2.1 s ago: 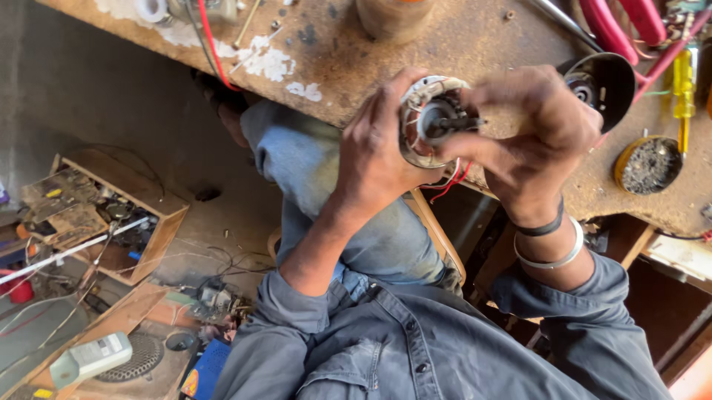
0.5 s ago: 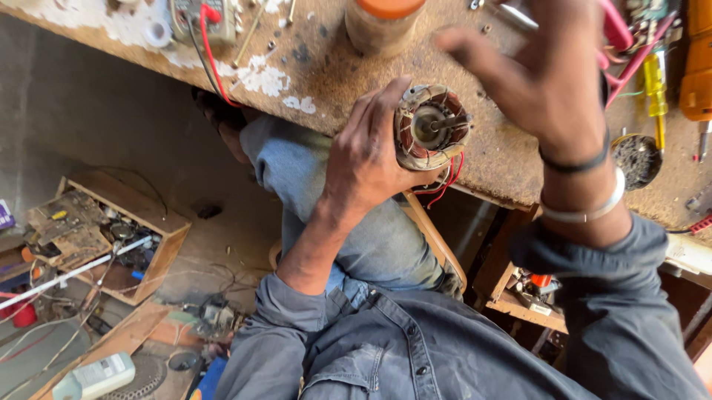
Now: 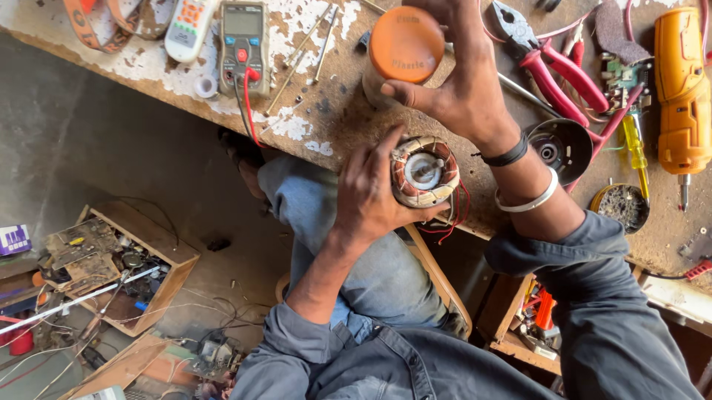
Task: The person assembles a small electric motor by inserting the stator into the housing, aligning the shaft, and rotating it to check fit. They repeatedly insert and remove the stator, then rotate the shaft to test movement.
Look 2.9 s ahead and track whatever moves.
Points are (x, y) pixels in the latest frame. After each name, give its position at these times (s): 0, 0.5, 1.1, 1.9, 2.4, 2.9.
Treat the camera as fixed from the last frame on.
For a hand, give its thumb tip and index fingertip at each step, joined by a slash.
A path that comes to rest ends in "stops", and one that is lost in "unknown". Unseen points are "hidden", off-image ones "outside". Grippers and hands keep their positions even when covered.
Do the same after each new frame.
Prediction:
clear plastic jar: (387, 78) (395, 80) (397, 76) (388, 69) (398, 66) (409, 78)
orange jar lid: (406, 44) (408, 52) (432, 39) (453, 31) (459, 89) (459, 89)
left hand: (448, 204)/(400, 122) (427, 116)/(384, 15) (406, 117)/(404, 36) (411, 101)/(373, 27) (409, 105)/(382, 25) (412, 124)/(403, 36)
right hand: (383, 96)/outside (382, 99)/outside (419, 90)/outside (430, 66)/(458, 9) (447, 52)/(452, 30) (422, 98)/(409, 75)

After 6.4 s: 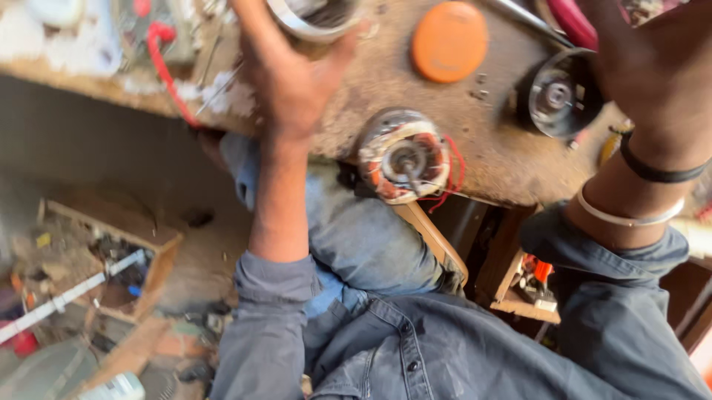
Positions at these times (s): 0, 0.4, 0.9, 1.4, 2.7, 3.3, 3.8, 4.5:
motor stator with copper windings in lower housing: (404, 157) (404, 157) (404, 157) (392, 144) (392, 136) (388, 145) (388, 149) (387, 152)
black motor end cover: (562, 93) (560, 76) (594, 103) (480, 154) (426, 125) (417, 138) stops
rotor with steel shaft: (407, 162) (407, 162) (407, 162) (396, 149) (448, 101) (452, 121) (451, 132) (447, 132)
left hand: (360, 29)/outside (318, 69)/(218, 33) (341, 196)/(316, 172) (439, 174)/(336, 95) (443, 152)/(367, 80) (447, 162)/(359, 81) (450, 172)/(355, 76) (445, 168)/(348, 78)

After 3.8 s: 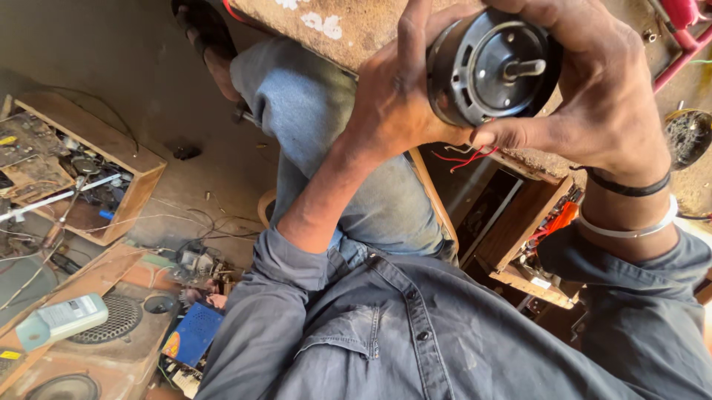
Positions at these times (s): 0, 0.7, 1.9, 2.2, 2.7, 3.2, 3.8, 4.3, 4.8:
motor stator with copper windings in lower housing: (443, 84) (441, 85) (503, 96) (512, 90) (512, 81) (503, 77) (496, 60) (475, 56) (459, 66)
black motor end cover: (498, 68) (489, 68) (518, 134) (517, 130) (521, 121) (519, 113) (517, 97) (504, 87) (487, 61)
rotor with steel shaft: (523, 69) (518, 65) (536, 177) (546, 168) (543, 160) (538, 155) (523, 133) (538, 119) (522, 45)
left hand: (498, 124)/outside (494, 120)/outside (500, 170)/(476, 73) (503, 174)/(475, 72) (518, 158)/(488, 56) (516, 138)/(483, 47) (505, 118)/(469, 37) (495, 122)/(440, 27) (477, 81)/(452, 20)
right hand: (470, 145)/(501, 3) (458, 141)/(492, 9) (656, 100)/(525, 54) (675, 101)/(515, 64) (677, 96)/(521, 76) (602, 69)/(553, 71) (527, 124)/(526, 169) (526, 116)/(540, 117) (506, 119)/(522, 31)

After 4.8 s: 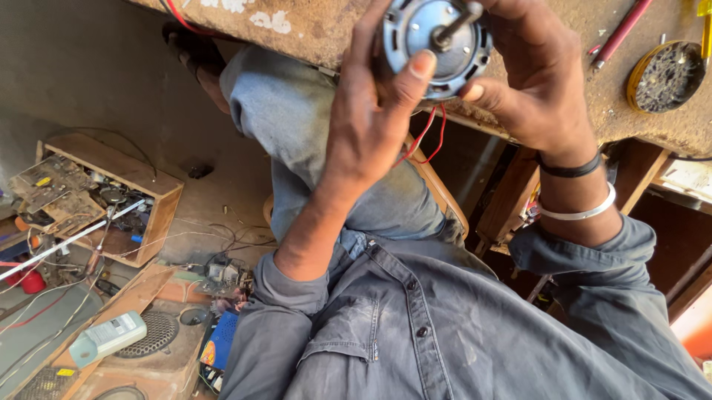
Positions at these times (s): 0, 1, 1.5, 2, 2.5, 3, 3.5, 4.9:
motor stator with copper windings in lower housing: (398, 58) (414, 61) (413, 108) (402, 121) (399, 101) (417, 100) (406, 104) (364, 87)
black motor end cover: (435, 44) (439, 50) (437, 103) (431, 117) (419, 139) (423, 144) (430, 145) (403, 113)
rotor with steel shaft: (456, 27) (454, 38) (445, 103) (442, 128) (416, 180) (424, 172) (433, 162) (435, 138)
left hand: (426, 68)/(399, 3) (468, 91)/outside (468, 152)/(408, 58) (462, 149)/(400, 66) (418, 192)/(384, 91) (411, 147)/(402, 97) (407, 156)/(389, 100) (421, 139)/(328, 71)
right hand: (463, 103)/(472, 4) (443, 43)/(445, 3) (460, 99)/(439, 93) (421, 164)/(448, 60) (407, 186)/(405, 117) (431, 182)/(407, 162) (425, 180)/(451, 172) (427, 142)/(433, 121)

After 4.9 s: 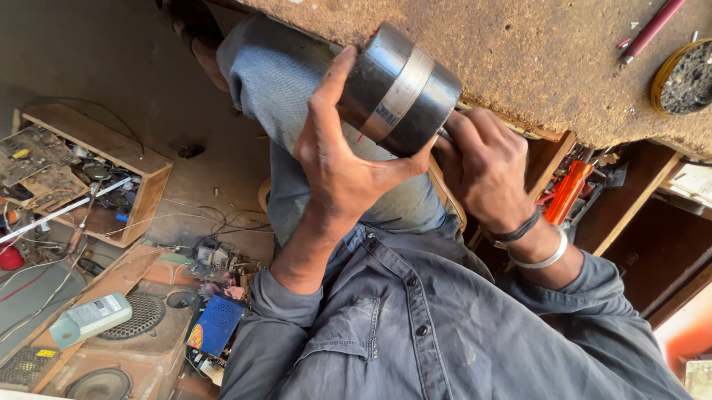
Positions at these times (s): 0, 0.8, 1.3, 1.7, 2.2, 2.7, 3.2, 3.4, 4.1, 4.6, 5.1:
motor stator with copper windings in lower housing: (378, 76) (396, 64) (394, 60) (405, 55) (405, 55) (404, 54) (402, 54) (401, 55) (392, 58) (401, 63) (400, 63)
black motor end cover: (418, 107) (433, 97) (431, 93) (441, 90) (442, 91) (441, 90) (440, 89) (440, 90) (433, 94) (440, 98) (438, 99)
left hand: (434, 134)/(342, 56) (453, 118)/(367, 37) (456, 121)/(366, 37) (438, 132)/(378, 38) (440, 121)/(377, 36) (442, 126)/(375, 38) (441, 124)/(375, 35) (439, 124)/(373, 38) (438, 121)/(367, 34) (438, 119)/(370, 34) (437, 124)/(375, 42)
right hand: (435, 137)/(444, 115) (441, 127)/(446, 116) (440, 121)/(458, 112) (457, 109)/(453, 144) (455, 119)/(460, 118) (451, 116)/(453, 124) (450, 120)/(452, 113) (453, 119)/(455, 116) (444, 124)/(448, 119) (446, 123)/(444, 121) (441, 127)/(444, 123)

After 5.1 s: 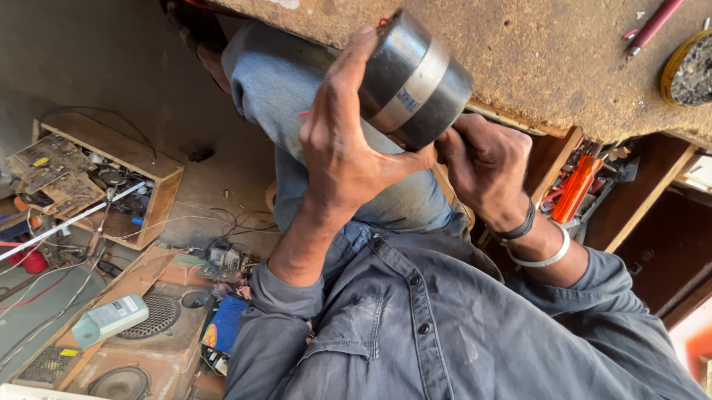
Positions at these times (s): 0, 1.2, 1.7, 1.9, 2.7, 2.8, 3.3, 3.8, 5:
motor stator with copper windings in lower housing: (392, 63) (390, 58) (428, 64) (410, 77) (403, 79) (401, 82) (404, 81) (406, 83) (420, 99)
black motor end cover: (432, 98) (436, 91) (474, 47) (439, 69) (439, 72) (438, 73) (460, 59) (466, 76) outside
rotor with steel shaft: hidden (463, 126) (514, 29) (456, 66) (452, 73) (450, 74) (471, 57) (482, 76) (420, 102)
left hand: (433, 123)/(364, 43) (441, 125)/(354, 28) (461, 156)/(402, 21) (452, 109)/(403, 13) (455, 109)/(395, 24) (455, 107)/(395, 24) (462, 117)/(398, 22) (462, 121)/(398, 23) (428, 166)/(371, 71)
right hand: (440, 126)/(443, 122) (441, 115)/(464, 88) (430, 133)/outside (412, 148)/outside (411, 144)/(464, 47) (411, 153)/(466, 62) (418, 161)/(463, 79) (428, 162)/(499, 42) (424, 111)/(445, 85)

